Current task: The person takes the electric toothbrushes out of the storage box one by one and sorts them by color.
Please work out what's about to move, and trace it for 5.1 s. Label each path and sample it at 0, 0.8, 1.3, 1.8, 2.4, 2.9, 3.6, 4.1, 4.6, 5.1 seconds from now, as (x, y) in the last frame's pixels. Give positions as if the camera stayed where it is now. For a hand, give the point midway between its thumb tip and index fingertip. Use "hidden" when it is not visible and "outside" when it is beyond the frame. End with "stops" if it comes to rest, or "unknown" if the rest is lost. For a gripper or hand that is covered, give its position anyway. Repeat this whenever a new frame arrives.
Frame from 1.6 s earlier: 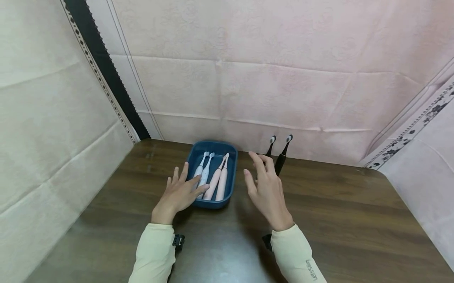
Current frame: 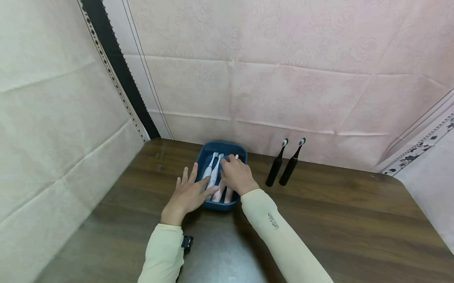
pink electric toothbrush: (230, 187) (230, 187) (230, 187) (228, 185) (230, 178) (230, 171) (242, 158) (263, 159) (281, 165) (312, 171)
right hand: (219, 167) (221, 172) (219, 174) (218, 174) (220, 169) (220, 165) (231, 156) (250, 157) (266, 163) (299, 167)

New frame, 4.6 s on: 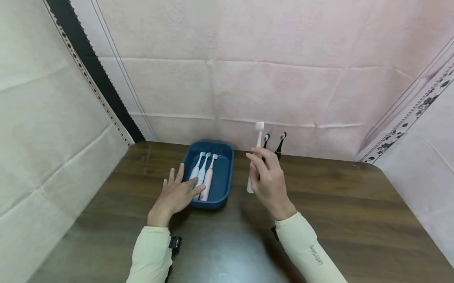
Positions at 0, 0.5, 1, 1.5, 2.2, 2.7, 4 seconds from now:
pink electric toothbrush: (255, 160) (285, 164) (312, 163) (311, 163) (303, 159) (303, 159) (305, 165)
right hand: (248, 159) (280, 161) (307, 160) (305, 159) (298, 154) (297, 155) (297, 164)

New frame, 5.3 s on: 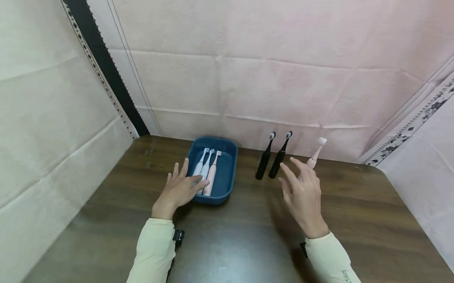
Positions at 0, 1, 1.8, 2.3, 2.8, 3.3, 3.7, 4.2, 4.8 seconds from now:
pink electric toothbrush: (211, 174) (211, 174) (211, 174) (211, 178) (211, 178) (212, 173) (216, 169) (221, 166) (220, 168)
right hand: (279, 171) (216, 162) (210, 164) (209, 168) (209, 169) (205, 163) (208, 162) (214, 162) (214, 170)

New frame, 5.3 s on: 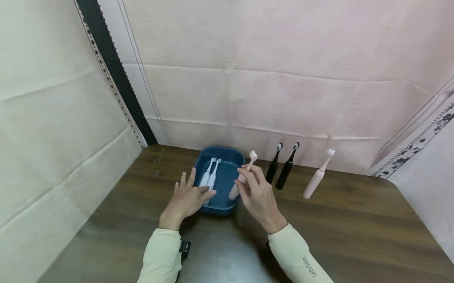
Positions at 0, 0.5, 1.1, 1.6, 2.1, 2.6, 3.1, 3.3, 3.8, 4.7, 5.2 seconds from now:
pink electric toothbrush: (242, 177) (255, 174) (280, 180) (318, 185) (341, 184) (339, 178) (336, 177) (335, 177) stops
right hand: (235, 177) (248, 173) (273, 178) (313, 181) (335, 179) (335, 172) (331, 171) (330, 171) (327, 173) (324, 177) (326, 180)

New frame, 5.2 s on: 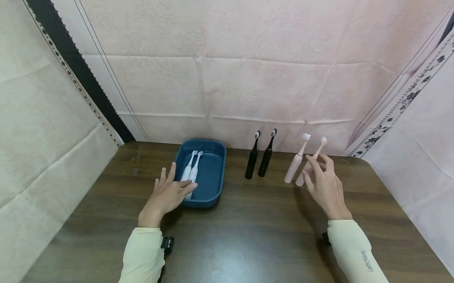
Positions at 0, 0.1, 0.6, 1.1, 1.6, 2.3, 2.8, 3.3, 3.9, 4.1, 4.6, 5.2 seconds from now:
right hand: (304, 165) (304, 167) (304, 179) (285, 177) (232, 167) (202, 149) (198, 151) (196, 163) (193, 171) (194, 172) (195, 172) (196, 168)

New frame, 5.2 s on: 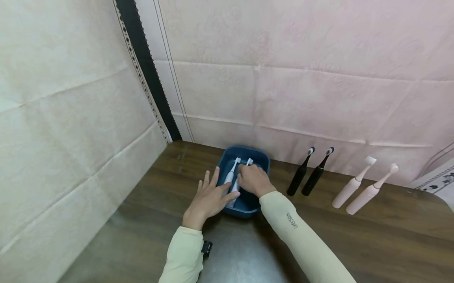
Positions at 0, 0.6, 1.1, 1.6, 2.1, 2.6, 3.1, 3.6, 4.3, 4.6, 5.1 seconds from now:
pale blue electric toothbrush: (238, 183) (237, 176) (240, 176) (248, 176) (269, 170) (293, 170) (327, 172) (312, 179) (296, 186) (292, 187) (291, 188)
right hand: (237, 175) (232, 171) (234, 174) (242, 173) (264, 167) (285, 166) (315, 168) (303, 174) (288, 182) (285, 184) (283, 186)

